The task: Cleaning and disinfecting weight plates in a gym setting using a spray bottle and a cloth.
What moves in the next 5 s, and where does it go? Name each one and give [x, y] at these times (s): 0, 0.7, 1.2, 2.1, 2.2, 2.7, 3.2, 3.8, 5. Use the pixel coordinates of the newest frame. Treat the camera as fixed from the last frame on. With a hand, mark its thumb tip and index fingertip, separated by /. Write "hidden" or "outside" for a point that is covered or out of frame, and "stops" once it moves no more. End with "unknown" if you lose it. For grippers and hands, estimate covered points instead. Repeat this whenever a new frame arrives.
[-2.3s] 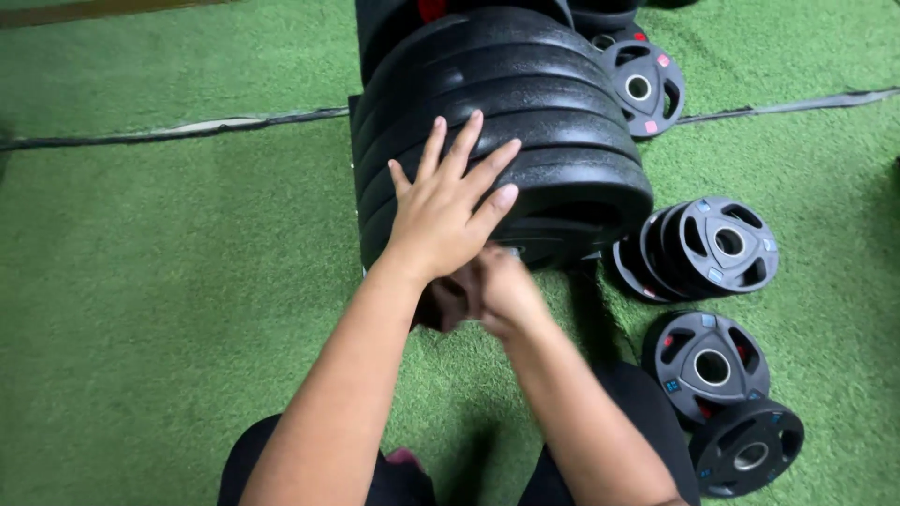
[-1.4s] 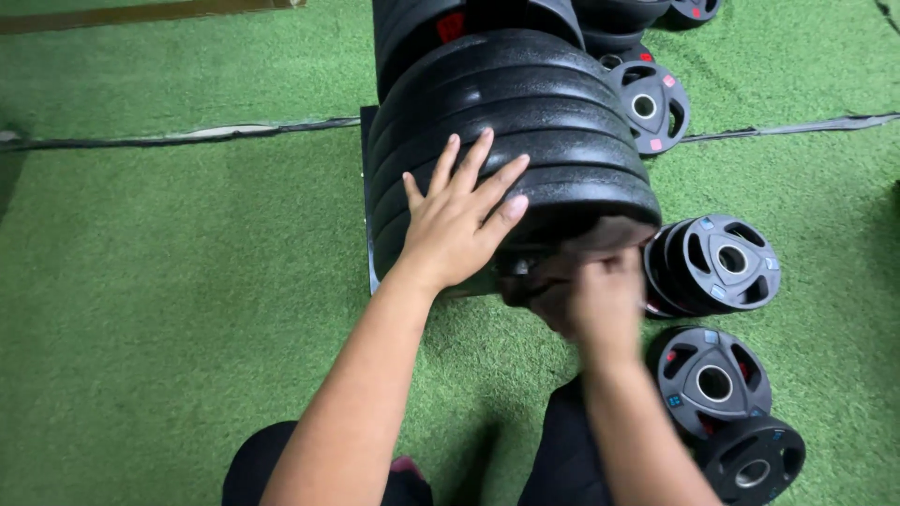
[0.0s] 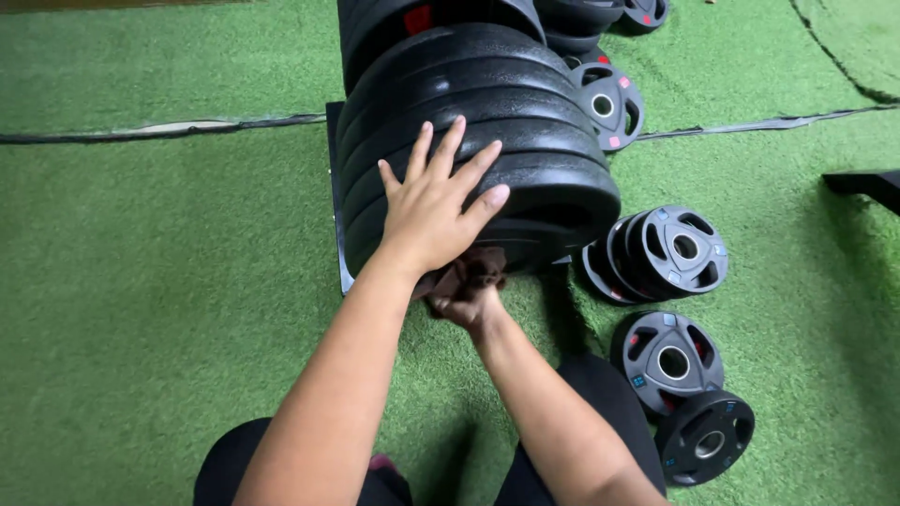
brown cloth: [467, 274] [475, 164] [584, 151] [610, 257] [642, 317] [800, 500] outside [799, 473] hidden
small black weight plate with blue labels: [707, 440] [707, 440] [707, 440] [707, 440] [707, 440] [707, 440] [676, 410] [679, 393] hidden
left hand: [506, 196]/[497, 146] [437, 175]/[448, 147] [487, 214]/[461, 145] [490, 214]/[449, 145] [483, 205]/[441, 145] [687, 334]/[693, 318] [661, 397]/[647, 380] [674, 385]/[669, 385] unknown
right hand: [491, 246]/[461, 242] [450, 214]/[480, 155] [578, 148]/[581, 124] [625, 260]/[626, 255] [661, 300]/[651, 294] outside/[833, 488] outside [799, 491]/[805, 468] unknown

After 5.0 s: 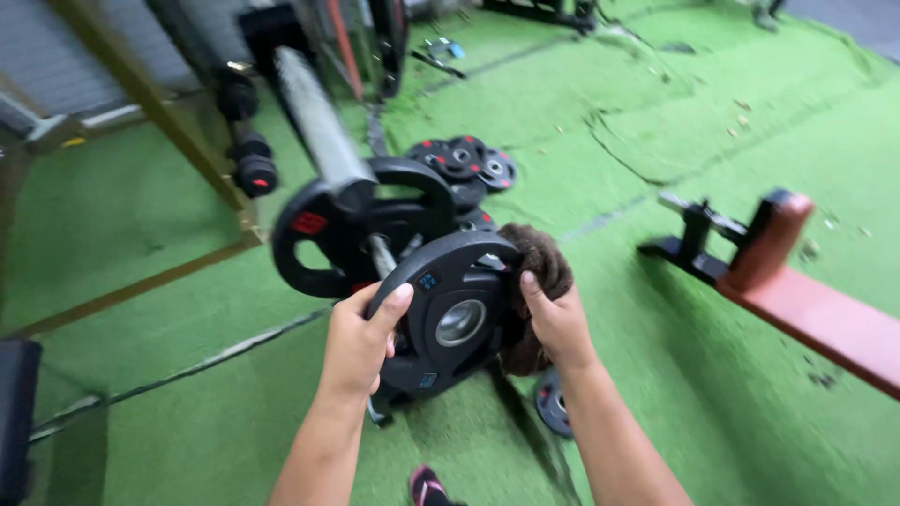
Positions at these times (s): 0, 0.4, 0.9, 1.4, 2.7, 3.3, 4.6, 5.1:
brown cloth: [536, 288] [421, 125] outside [253, 21] [260, 31] [332, 42] [282, 264] [207, 293]
small black weight plate with blue labels: [453, 316] [323, 178] [253, 130] [263, 136] [286, 141] [297, 134] [433, 149] hidden
left hand: [404, 289]/[410, 301] [236, 165]/[267, 183] [223, 130]/[238, 131] [214, 125]/[235, 134] [198, 150]/[235, 174] [191, 141]/[225, 170] [265, 302]/[263, 293] [185, 338]/[154, 341]
right hand: [521, 269]/[525, 231] [404, 125]/[415, 82] [214, 20]/outside [246, 11]/outside [278, 60]/outside [342, 84]/[310, 12] [298, 228]/[292, 229] [185, 235]/[170, 252]

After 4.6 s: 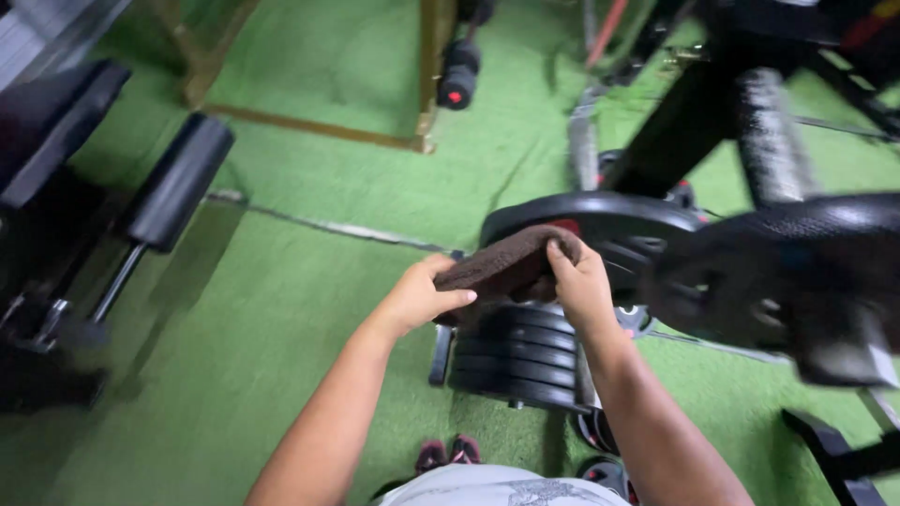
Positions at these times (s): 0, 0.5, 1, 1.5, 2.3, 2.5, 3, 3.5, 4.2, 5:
brown cloth: [506, 267] [404, 228] [363, 158] [367, 89] outside outside outside outside [635, 6] [635, 73]
left hand: [470, 296]/[466, 279] [354, 247]/[328, 230] [341, 143]/[354, 146] [375, 76]/[385, 70] outside outside outside outside outside/[648, 13] [624, 77]/[629, 83]
right hand: [548, 245]/[536, 237] [431, 175]/[405, 179] [432, 118]/[386, 125] [394, 92]/[384, 79] [485, 10]/outside [518, 27]/[526, 17] outside outside [644, 4]/[648, 3] [640, 112]/[630, 114]

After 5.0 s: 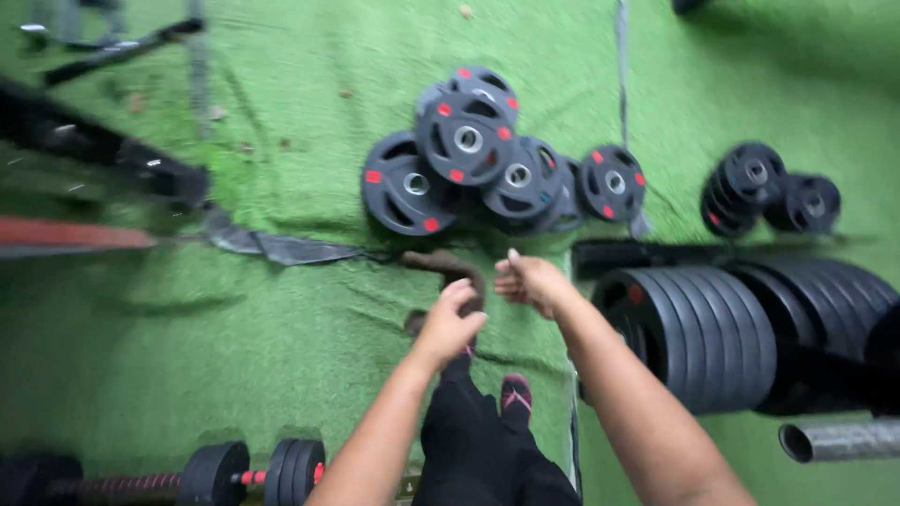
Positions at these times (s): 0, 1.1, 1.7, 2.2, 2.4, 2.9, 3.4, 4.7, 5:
brown cloth: [447, 281] [586, 290] [598, 311] [674, 393] [724, 446] outside outside outside outside
white spray bottle: hidden [495, 247] [492, 258] [596, 337] [643, 375] outside outside outside outside
left hand: [481, 314]/[477, 295] [519, 264]/[505, 245] [497, 285]/[513, 263] [680, 417]/[744, 372] outside outside outside outside outside
right hand: [510, 256]/[500, 267] [560, 278]/[586, 248] [549, 291]/[579, 253] [598, 393]/[632, 330] [722, 404]/[695, 359] outside outside outside outside

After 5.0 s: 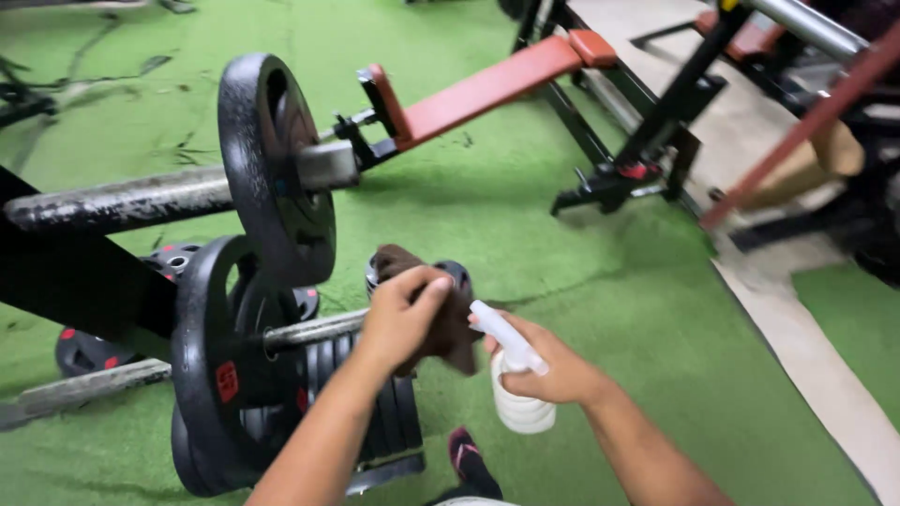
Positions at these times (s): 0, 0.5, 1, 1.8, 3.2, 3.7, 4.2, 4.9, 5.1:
brown cloth: [429, 316] [336, 346] [362, 360] [465, 342] [464, 426] [464, 418] [455, 444] [434, 366] [451, 349]
white spray bottle: [519, 377] [407, 294] [444, 254] [488, 175] [448, 271] [501, 307] [497, 314] [483, 375] [483, 366]
left hand: [445, 286]/[444, 287] [324, 297]/[322, 297] [342, 307]/[334, 298] [431, 313]/[418, 315] [429, 402]/[417, 403] [432, 392]/[422, 392] [439, 400]/[417, 404] [513, 371]/[482, 353] [507, 361]/[476, 341]
right hand: [507, 374]/[480, 321] [402, 307]/[363, 281] [440, 258]/[408, 253] [479, 175]/[434, 161] [422, 274]/[391, 254] [476, 317]/[448, 311] [477, 326]/[443, 318] [409, 303]/[367, 324] [387, 324]/[376, 357]

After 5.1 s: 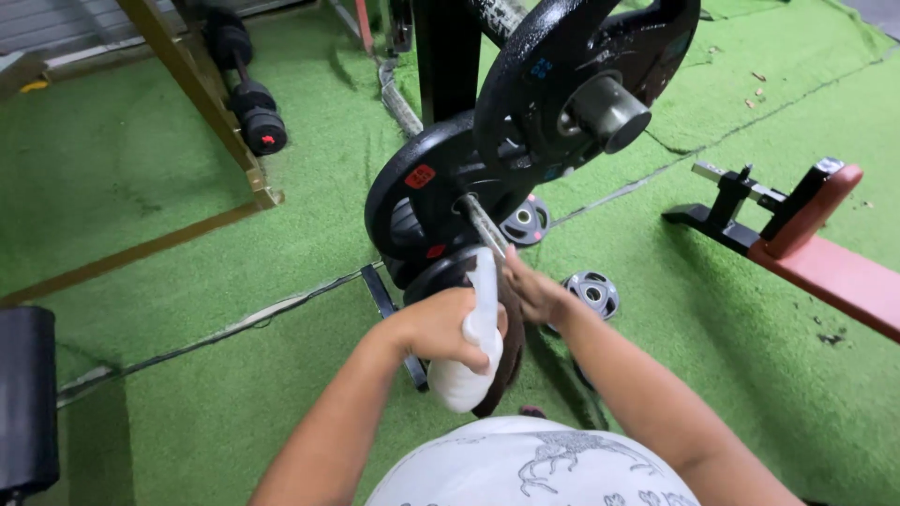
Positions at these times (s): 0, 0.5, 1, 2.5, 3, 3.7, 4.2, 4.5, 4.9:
brown cloth: [503, 337] [604, 242] [514, 217] [591, 5] [521, 141] [539, 176] [481, 193] [492, 191] [456, 175]
small black weight plate with blue labels: [588, 84] [588, 84] [588, 84] [535, 6] outside stops
white spray bottle: [470, 349] [447, 288] [462, 294] [472, 119] [415, 238] [426, 290] [449, 269] [431, 298] [417, 301]
left hand: [481, 372]/[494, 338] [463, 289]/[455, 254] [483, 294]/[462, 263] [491, 106]/[481, 43] [425, 219]/[388, 170] [429, 276]/[416, 244] [454, 260]/[442, 229] [434, 285]/[421, 254] [422, 291]/[409, 261]
right hand: [503, 267]/[474, 270] [617, 207]/[597, 194] [492, 253]/[494, 227] [558, 45]/[567, 18] [520, 112]/[519, 99] [510, 137]/[498, 145] [473, 194]/[474, 179] [469, 217]/[471, 212] [436, 194]/[437, 178]

